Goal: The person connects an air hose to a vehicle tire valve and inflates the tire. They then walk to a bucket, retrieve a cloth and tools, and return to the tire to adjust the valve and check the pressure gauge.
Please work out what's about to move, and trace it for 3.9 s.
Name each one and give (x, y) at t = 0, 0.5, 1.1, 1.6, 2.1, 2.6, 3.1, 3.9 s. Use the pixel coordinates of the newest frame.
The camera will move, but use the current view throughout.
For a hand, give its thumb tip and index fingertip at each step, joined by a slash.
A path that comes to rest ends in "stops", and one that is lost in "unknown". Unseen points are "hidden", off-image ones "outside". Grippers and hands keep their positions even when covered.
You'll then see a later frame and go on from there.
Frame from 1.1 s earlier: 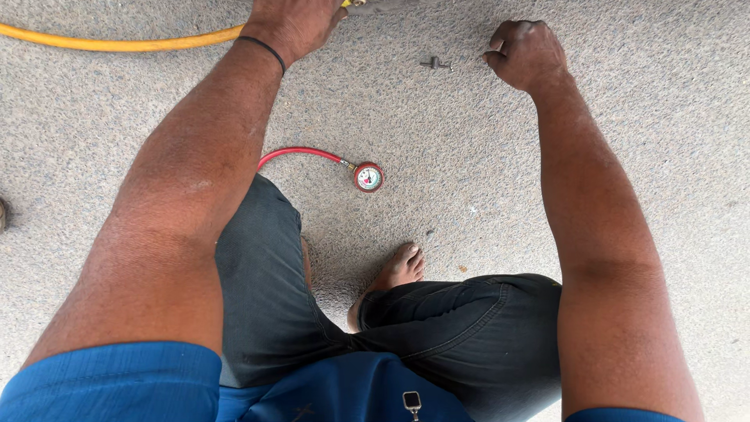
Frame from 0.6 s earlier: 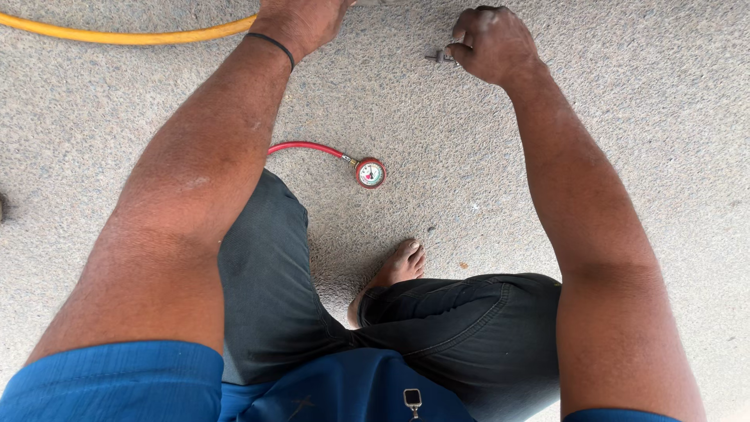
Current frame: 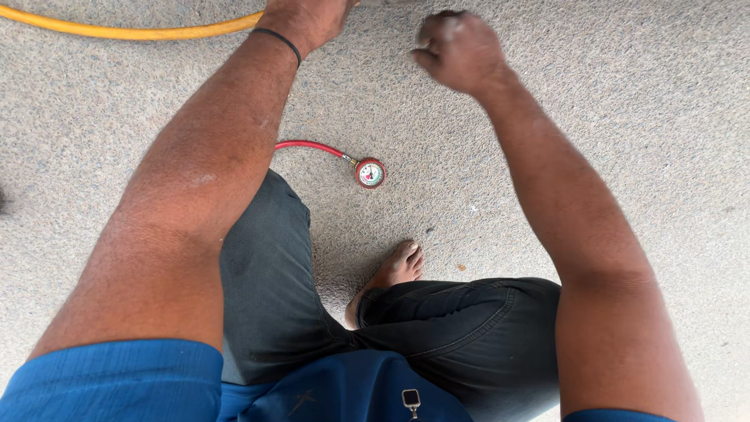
yellow air hose: (141, 34) (167, 37) (448, 121) (423, 133) (430, 120) (433, 122) (429, 122) (437, 122)
left hand: (343, 4)/(342, 2) (394, 19)/(378, 13) (418, 11)/(414, 22) outside outside outside outside outside
right hand: (413, 50)/(424, 41) (328, 63)/(340, 43) (481, 65)/(491, 80) (440, 35)/(462, 51) (449, 30)/(477, 34) (454, 15)/(480, 30) (450, 12)/(477, 27) (456, 14)/(482, 30)

